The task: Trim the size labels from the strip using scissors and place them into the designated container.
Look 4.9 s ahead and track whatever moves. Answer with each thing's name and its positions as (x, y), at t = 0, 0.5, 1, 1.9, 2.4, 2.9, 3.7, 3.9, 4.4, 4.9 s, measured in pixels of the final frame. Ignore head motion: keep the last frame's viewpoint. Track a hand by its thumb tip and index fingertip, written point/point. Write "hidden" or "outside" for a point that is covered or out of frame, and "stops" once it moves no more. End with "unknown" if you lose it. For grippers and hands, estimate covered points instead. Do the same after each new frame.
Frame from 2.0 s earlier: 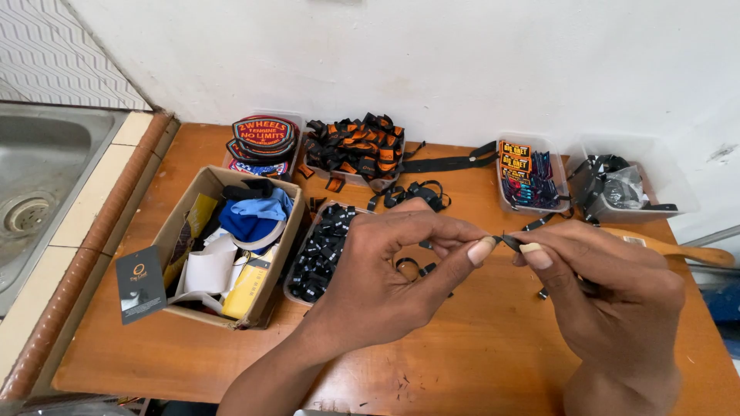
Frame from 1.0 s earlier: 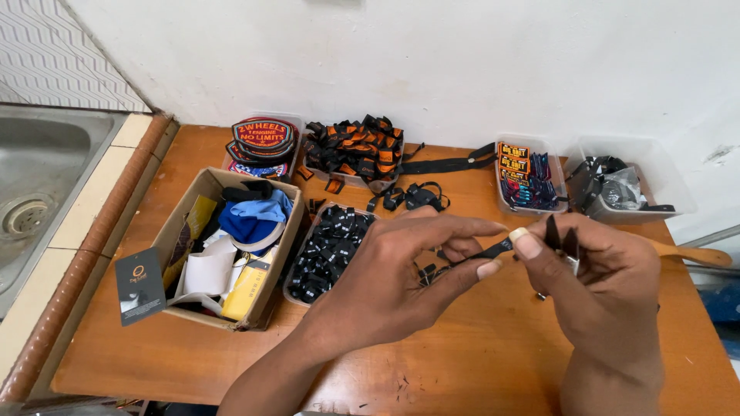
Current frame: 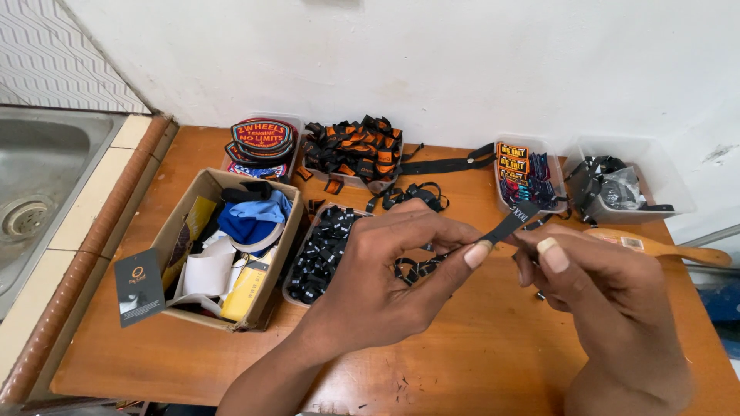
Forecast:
black size label strip: (495, 233) (500, 240) (499, 241) (495, 240) (489, 245) (502, 250) (498, 234) stops
black thread snips: (536, 257) (521, 262) (518, 262) (512, 261) (540, 243) (574, 243) (548, 251) (519, 254) (514, 259) (512, 259)
left hand: (484, 250)/(487, 248) (486, 255)/(489, 256) (486, 253)/(489, 256) (487, 259)/(489, 260) (487, 255)/(486, 257) (493, 269)/(497, 256) (482, 250)/(485, 242) (484, 248)/(489, 245) stops
right hand: (551, 251)/(508, 252) (526, 252)/(541, 306) (523, 250)/(528, 301) (519, 249)/(541, 308) (550, 247)/(519, 234) (537, 236)/(539, 235) (568, 244)/(529, 250) (532, 252)/(521, 292) (523, 250)/(516, 291) (523, 246)/(524, 301)

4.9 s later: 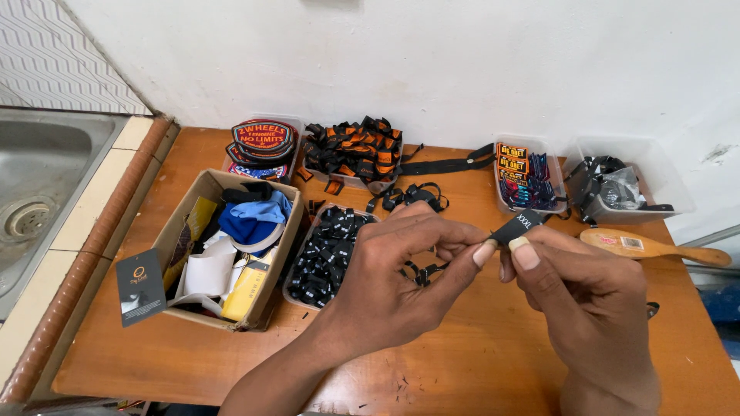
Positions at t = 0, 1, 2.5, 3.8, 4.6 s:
black size label strip: (503, 236) (426, 274) (506, 236) (506, 239) (498, 248)
black thread snips: (512, 259) (509, 258) (573, 254) (515, 262) (536, 247)
right hand: (523, 246)/(524, 301) (517, 248)/(520, 295) (601, 229)/(544, 214) (520, 249)/(526, 298) (532, 258)/(519, 248)

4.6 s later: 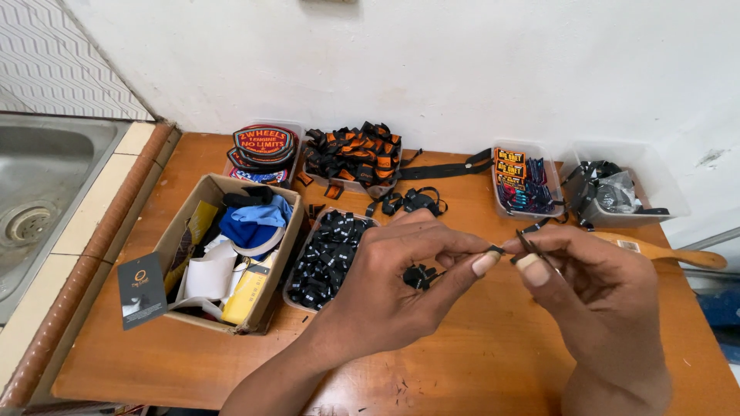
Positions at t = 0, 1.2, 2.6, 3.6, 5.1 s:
black size label strip: (495, 250) (506, 252) (499, 232) (507, 244) (513, 255)
black thread snips: (533, 250) (579, 242) (520, 258) (514, 267) (579, 250)
right hand: (529, 261)/(517, 251) (542, 235)/(540, 240) (537, 262)/(503, 251) (521, 257)/(520, 295) (546, 244)/(547, 263)

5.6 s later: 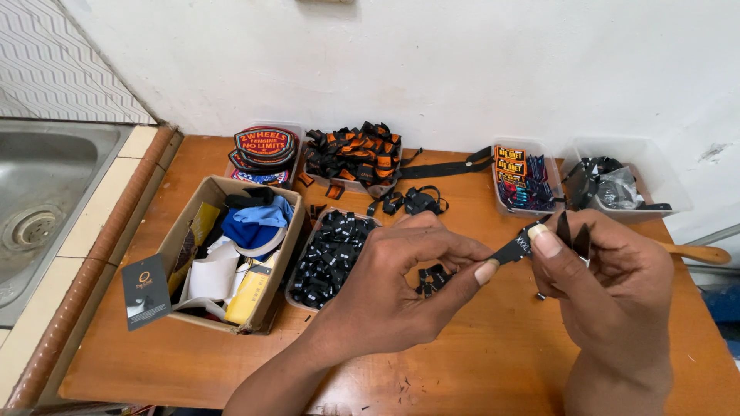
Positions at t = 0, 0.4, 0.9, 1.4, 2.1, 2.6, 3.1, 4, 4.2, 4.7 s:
black size label strip: (510, 251) (513, 251) (505, 237) (489, 224) (498, 235) (499, 236) (504, 239) (492, 249) (493, 252) (514, 252)
black thread snips: (575, 244) (584, 241) (564, 257) (544, 248) (511, 264) (529, 271) (530, 271) (539, 251) (545, 255) (587, 245)
left hand: (490, 267)/(495, 260) (491, 274)/(495, 263) (485, 258)/(489, 245) (470, 242)/(471, 237) (481, 255)/(480, 251) (486, 257)/(488, 249) (486, 261)/(487, 253) (494, 265)/(495, 240) (494, 265)/(499, 230) (494, 270)/(494, 261)
right hand: (544, 236)/(545, 257) (551, 229)/(551, 253) (591, 236)/(542, 223) (561, 244)/(528, 232) (517, 255)/(509, 288) (510, 256)/(505, 282) (510, 258)/(512, 286) (521, 256)/(513, 247) (509, 254)/(533, 289) (552, 237)/(544, 248)

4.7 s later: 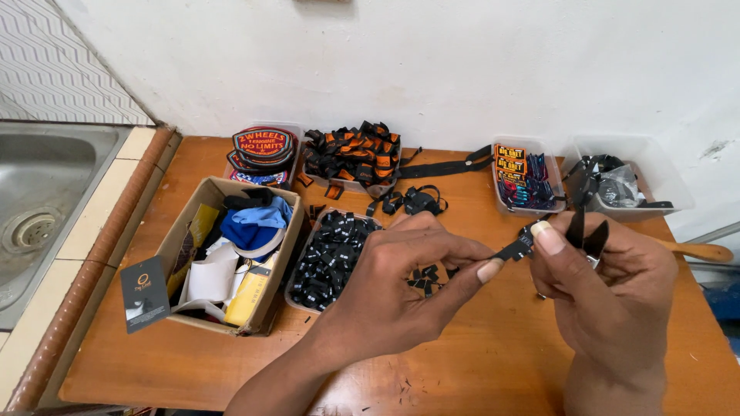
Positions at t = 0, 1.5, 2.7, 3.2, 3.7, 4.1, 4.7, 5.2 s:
black size label strip: (512, 250) (506, 238) (493, 247) (503, 249) (509, 236) (483, 235) (500, 237) (506, 240)
black thread snips: (586, 243) (513, 264) (541, 253) (577, 241) (571, 251) (516, 258) (515, 261) (514, 265)
left hand: (492, 268)/(492, 259) (487, 263)/(490, 259) (487, 261)/(489, 248) (492, 272)/(498, 244) (486, 262)/(486, 258) (484, 258)/(485, 253) (485, 261)/(484, 253) (486, 264)/(488, 260)
right hand: (551, 234)/(543, 245) (525, 253)/(514, 294) (562, 242)/(514, 236) (540, 234)/(548, 265) (603, 232)/(539, 207) (537, 253)/(500, 269) (532, 254)/(526, 302) (528, 251)/(527, 303)

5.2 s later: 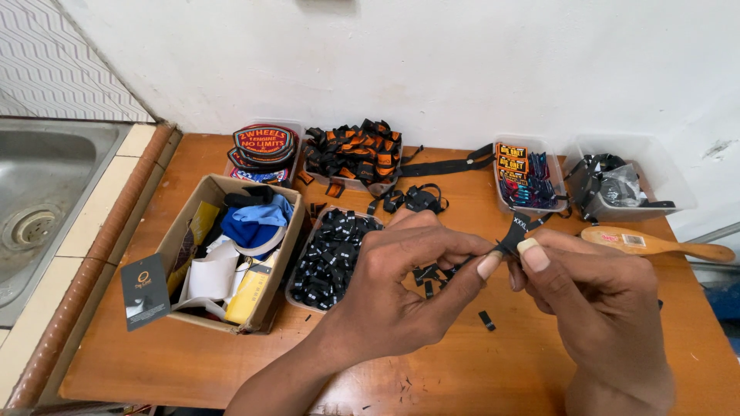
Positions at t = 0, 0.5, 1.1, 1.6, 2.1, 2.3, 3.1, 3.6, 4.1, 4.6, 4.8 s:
black size label strip: (511, 238) (502, 240) (501, 253) (516, 253) (517, 250) (509, 237) (510, 234) (511, 236) (495, 247) (496, 256) (515, 250)
black thread snips: (518, 263) (515, 262) (554, 257) (588, 243) (596, 240) (577, 249) (518, 261) (515, 261) (524, 250) (558, 250) (587, 242)
left hand: (490, 262)/(493, 258) (492, 266)/(493, 263) (498, 271)/(500, 258) (498, 274)/(498, 262) (492, 269)/(499, 265) (488, 259)/(493, 257) (487, 257)/(494, 251) (489, 262)/(497, 255) (490, 258)/(496, 249) (501, 270)/(506, 225) (500, 272)/(502, 251)
right hand: (533, 249)/(531, 301) (527, 249)/(530, 303) (521, 255)/(520, 247) (550, 232)/(550, 243) (558, 229)/(555, 232) (606, 225)/(539, 207) (529, 251)/(532, 302) (526, 250)/(525, 299) (545, 244)/(521, 278) (522, 247)/(533, 273) (551, 234)/(544, 245)

